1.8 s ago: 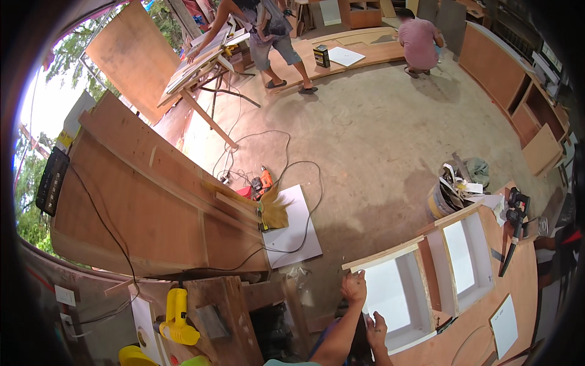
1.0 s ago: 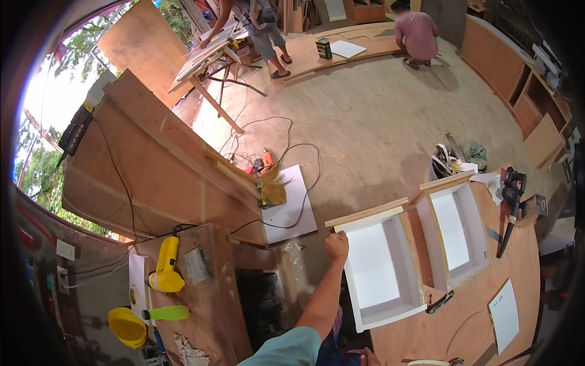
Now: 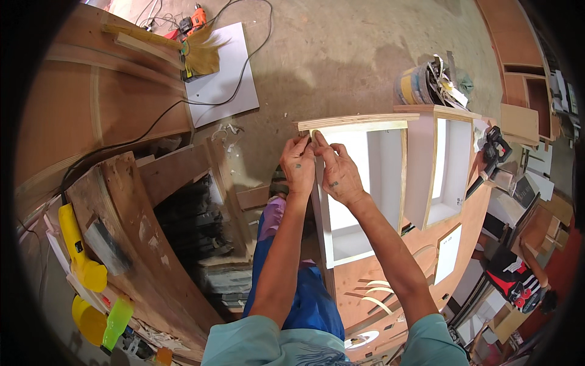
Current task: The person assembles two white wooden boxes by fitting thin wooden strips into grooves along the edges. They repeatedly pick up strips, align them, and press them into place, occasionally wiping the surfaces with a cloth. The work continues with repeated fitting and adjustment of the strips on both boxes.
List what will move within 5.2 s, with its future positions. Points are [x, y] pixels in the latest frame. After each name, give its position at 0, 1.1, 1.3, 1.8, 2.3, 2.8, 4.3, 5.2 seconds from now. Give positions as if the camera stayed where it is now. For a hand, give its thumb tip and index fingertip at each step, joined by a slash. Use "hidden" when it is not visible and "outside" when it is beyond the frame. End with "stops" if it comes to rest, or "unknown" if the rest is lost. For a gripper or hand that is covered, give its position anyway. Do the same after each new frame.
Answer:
crumpled white cloth: [157, 335] [157, 335] [157, 335] hidden hidden hidden [287, 293] [434, 311]
left hand: [310, 145]/[308, 135] [314, 140]/[301, 140] [310, 138]/[297, 142] [300, 129]/[297, 137] [289, 186]/[287, 165] [315, 251]/[303, 250] [285, 303]/[282, 275] [432, 310]/[432, 290]
right hand: [332, 167]/[319, 149] [313, 228]/[335, 213] [310, 236]/[328, 222] [310, 256]/[326, 243] [321, 288]/[335, 284] [356, 271]/[361, 262] [341, 314]/[324, 307] [425, 317]/[431, 309]

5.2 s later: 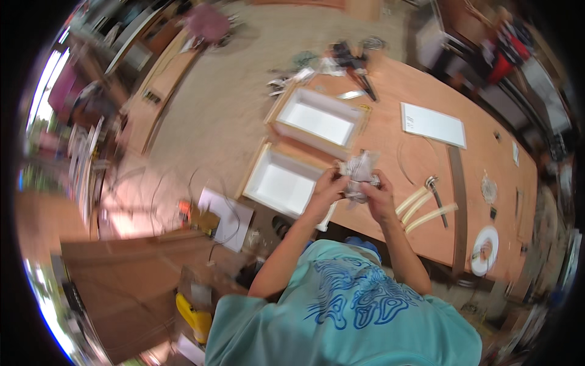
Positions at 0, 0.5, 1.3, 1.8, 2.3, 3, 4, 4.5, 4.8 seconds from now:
crumpled white cloth: [358, 174] [228, 170] [165, 164] [149, 119] [167, 83] [215, 59] [221, 122] [196, 96] [183, 83]
rectangular metal solvent can: [372, 52] [372, 52] [372, 52] [372, 52] [372, 52] [372, 52] [372, 52] [377, 65] [374, 45]
left hand: [346, 177]/[346, 170] [236, 173]/[235, 172] [170, 176]/[172, 174] [144, 128]/[144, 124] [163, 91]/[168, 90] [209, 53]/[215, 54] [337, 56]/[348, 50] [385, 69]/[382, 71] [378, 53]/[377, 55]
right hand: [363, 183]/[365, 175] [243, 167]/[245, 163] [167, 162]/[167, 156] [160, 120]/[161, 117] [175, 88]/[178, 85] [215, 64]/[218, 66] [218, 117]/[221, 118] [192, 105]/[193, 108] [182, 90]/[183, 93]

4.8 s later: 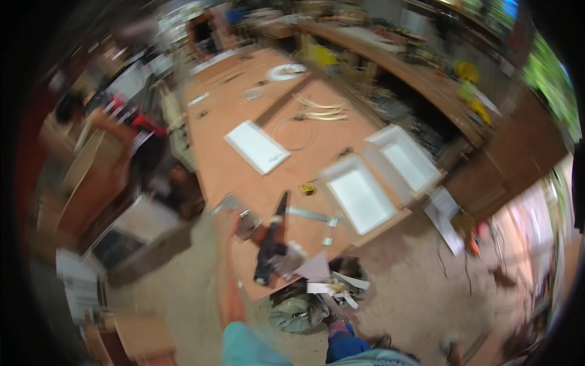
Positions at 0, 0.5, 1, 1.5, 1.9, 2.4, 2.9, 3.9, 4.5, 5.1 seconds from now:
crumpled white cloth: [449, 344] [422, 309] hidden hidden hidden hidden [479, 142] [451, 107] [415, 84] [386, 87]
rectangular metal solvent can: [236, 217] [397, 265] [516, 277] [508, 261] [502, 208] [486, 178] [475, 136] [455, 87] [416, 55] [387, 60]
left hand: [240, 208]/[237, 217] [384, 267]/[374, 263] [505, 285]/[506, 276] [518, 278]/[526, 250] [517, 228]/[503, 180] [497, 185]/[475, 145] [469, 145]/[462, 112] [454, 92]/[451, 77] [416, 60]/[417, 51] [392, 69]/[382, 52]
right hand: [453, 334]/[452, 331] [427, 308]/[425, 303] [468, 277]/[464, 269] [482, 262]/[479, 254] [485, 213]/[480, 207] [482, 185]/[478, 182] [480, 144]/[477, 141] [454, 107]/[448, 105] [417, 82]/[411, 81] [387, 85]/[380, 86]

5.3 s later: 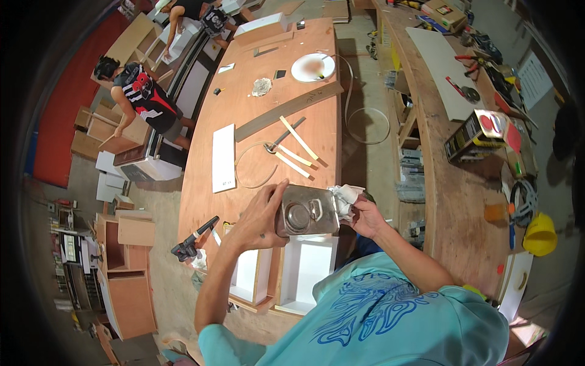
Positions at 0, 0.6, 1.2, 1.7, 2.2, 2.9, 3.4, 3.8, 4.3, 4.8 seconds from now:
crumpled white cloth: [346, 201] [387, 154] [343, 115] [314, 205] [319, 264] [330, 284] [331, 293] [327, 304] [331, 285] [336, 291]
rectangular metal solvent can: [302, 211] [313, 109] stops
left hand: [287, 237]/[288, 180] [318, 120]/[297, 115] [340, 124]/[326, 115] [331, 223]/[327, 226] [363, 266]/[365, 265] [350, 275]/[349, 273] [328, 316]/[328, 317] [328, 313]/[330, 316] [329, 315]/[331, 317] [333, 323]/[336, 323]
right hand: [355, 198]/[345, 190] [398, 149]/[387, 146] [352, 113]/[344, 110] [312, 196]/[302, 199] [321, 253]/[315, 267] [329, 273]/[329, 285] [332, 285]/[329, 295] [330, 296]/[326, 303] [334, 276]/[328, 288] [340, 285]/[333, 291]

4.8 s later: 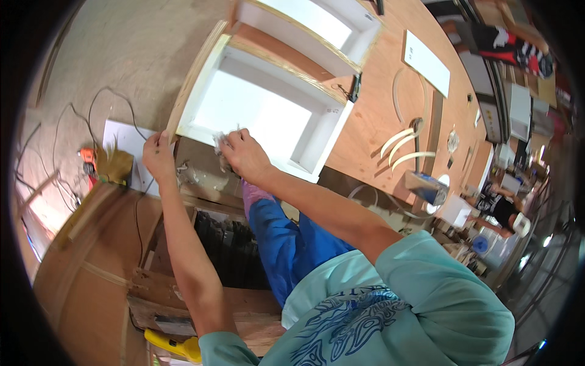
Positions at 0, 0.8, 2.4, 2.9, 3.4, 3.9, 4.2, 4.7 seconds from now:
crumpled white cloth: [224, 149] [336, 186] [301, 182] [316, 181] [321, 186] [353, 197] [352, 172] [357, 142]
left hand: [162, 132]/[159, 132] [271, 171]/[270, 180] [287, 179]/[291, 169] [275, 174]/[278, 162] [276, 175]/[277, 165] [271, 182]/[277, 172] [266, 181]/[270, 171] [255, 185]/[260, 168]
right hand: [233, 157]/[224, 144] [330, 200]/[328, 192] [304, 192]/[300, 179] [314, 197]/[311, 185] [319, 198]/[319, 190] [352, 205]/[351, 199] [352, 177]/[351, 170] [407, 141]/[410, 136]

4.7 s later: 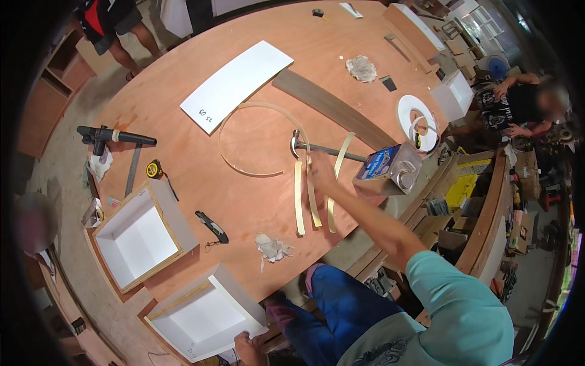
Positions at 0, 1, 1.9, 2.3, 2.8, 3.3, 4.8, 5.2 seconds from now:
crumpled white cloth: [272, 248] [272, 248] [269, 241] [274, 293] [257, 314] [252, 316] [226, 321] [207, 328]
claw hammer: [324, 149] [311, 94] [384, 248] [372, 232] [305, 284] [263, 309] [235, 326] [211, 334]
left hand: [259, 337]/[248, 330] [259, 336]/[249, 340] [288, 241]/[264, 245] [286, 299]/[272, 290] [262, 321]/[259, 321] [262, 319]/[257, 316] [238, 327]/[235, 323] [217, 334]/[214, 332]
right hand: [312, 164]/[309, 155] [307, 98]/[298, 97] [371, 261]/[381, 259] [362, 247]/[370, 244] [310, 294]/[302, 290] [273, 308]/[257, 315] [245, 322]/[229, 332] [221, 331]/[205, 337]

